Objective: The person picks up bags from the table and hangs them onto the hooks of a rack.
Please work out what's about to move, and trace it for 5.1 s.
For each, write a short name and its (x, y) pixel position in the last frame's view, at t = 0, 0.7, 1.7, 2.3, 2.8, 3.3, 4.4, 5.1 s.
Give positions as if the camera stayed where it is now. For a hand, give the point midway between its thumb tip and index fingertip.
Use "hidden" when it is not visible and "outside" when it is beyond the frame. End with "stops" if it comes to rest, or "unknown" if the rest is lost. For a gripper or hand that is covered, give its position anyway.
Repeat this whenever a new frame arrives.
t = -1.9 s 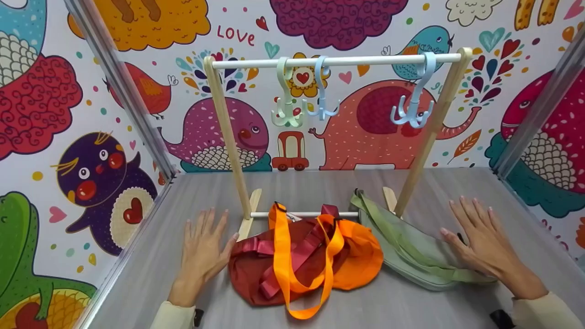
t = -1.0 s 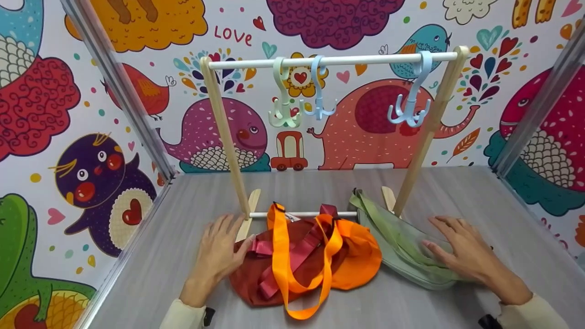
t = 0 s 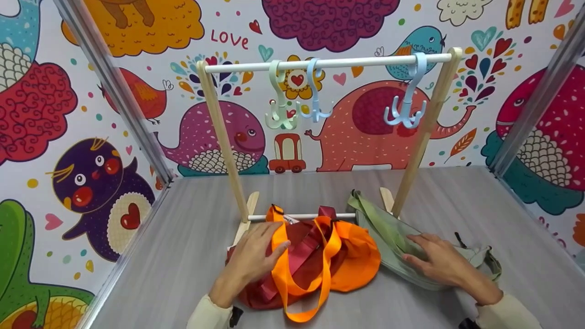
sage green shoulder bag: (406, 251) (406, 251) (411, 255) (417, 254) (423, 257) (429, 257) (436, 262) (435, 261)
left hand: (286, 238) (311, 238) (336, 237) (349, 235) (370, 228) (385, 219) (403, 195) (378, 190)
right hand: (403, 251) (402, 259) (402, 239) (401, 226) (401, 217) (409, 207) (422, 189) (436, 184)

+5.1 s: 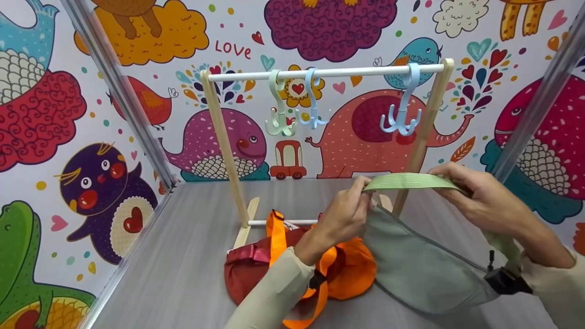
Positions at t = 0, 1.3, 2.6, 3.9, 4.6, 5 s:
sage green shoulder bag: (426, 264) (428, 255) (420, 239) (416, 236) stops
left hand: (374, 196) (363, 186) (359, 176) (369, 169) stops
right hand: (430, 189) (444, 178) (450, 154) (440, 147) (431, 148) (429, 150)

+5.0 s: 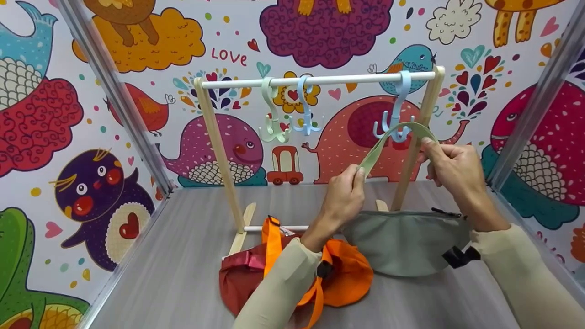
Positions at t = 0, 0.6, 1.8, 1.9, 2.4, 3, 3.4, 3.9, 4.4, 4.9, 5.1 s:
left hand: (366, 177) (364, 182) (360, 190) (360, 189) (357, 189) (351, 196) (345, 200) (336, 211) (324, 224) (316, 245) (314, 253)
right hand: (422, 156) (420, 162) (413, 167) (414, 167) (421, 158) (424, 161) (422, 174) (405, 196) (382, 216) (362, 232) (354, 239)

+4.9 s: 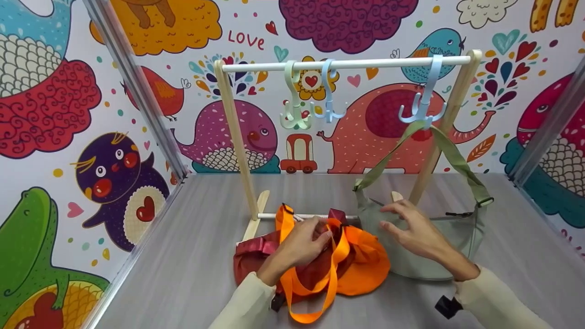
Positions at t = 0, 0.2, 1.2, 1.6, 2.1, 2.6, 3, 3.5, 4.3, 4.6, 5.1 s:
dark red shoulder bag: (283, 267) (283, 267) (283, 267) (283, 267) (283, 267) (283, 267) (294, 263) (296, 261) (291, 265) (288, 269) (276, 275)
left hand: (331, 235) (329, 242) (298, 241) (290, 242) (280, 243) (274, 243) (289, 249) (285, 250) (277, 258) (275, 259) (260, 268)
right hand: (379, 223) (370, 230) (328, 289) (326, 293) (328, 281) (341, 251) (354, 222) (356, 219) (358, 220) (359, 218) (359, 207)

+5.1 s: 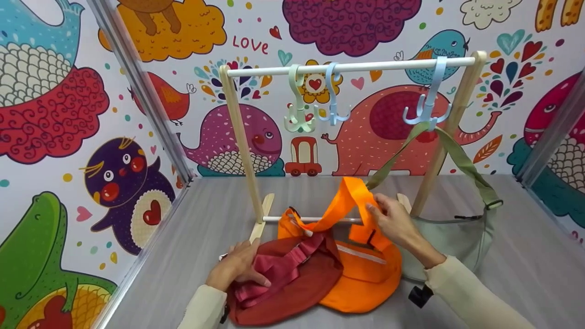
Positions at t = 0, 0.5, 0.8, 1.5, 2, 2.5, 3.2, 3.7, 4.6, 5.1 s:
orange shoulder bag: (359, 271) (351, 276) (343, 279) (337, 279) (337, 278) (338, 279) (339, 279) (340, 280) (343, 281) (358, 279)
dark red shoulder bag: (282, 278) (261, 282) (249, 281) (236, 280) (223, 275) stops
left hand: (265, 271) (240, 276) (228, 274) (218, 274) (230, 259) (284, 234) (342, 238) (326, 221) (304, 197) (299, 190)
right hand: (365, 210) (365, 197) (362, 195) (355, 205) (349, 218) (348, 233) (346, 254) (353, 244) (381, 205) (399, 177)

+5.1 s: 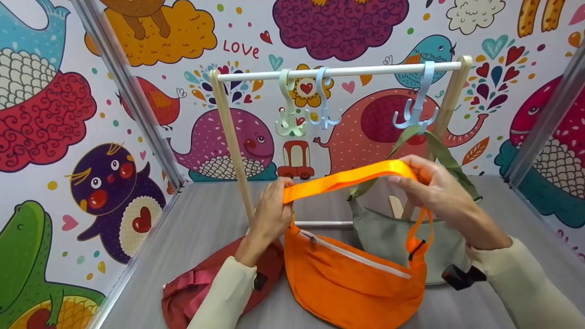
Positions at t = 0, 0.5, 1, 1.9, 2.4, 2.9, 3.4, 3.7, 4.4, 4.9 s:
orange shoulder bag: (352, 282) (353, 278) (347, 279) (345, 283) (343, 283) (342, 281) (341, 275) stops
left hand: (292, 195) (294, 198) (298, 201) (292, 203) (300, 199) (306, 190) (308, 183) (310, 179) (314, 175) (317, 176)
right hand: (391, 180) (395, 164) (392, 160) (376, 165) (364, 158) (359, 157) (356, 152) (355, 150) stops

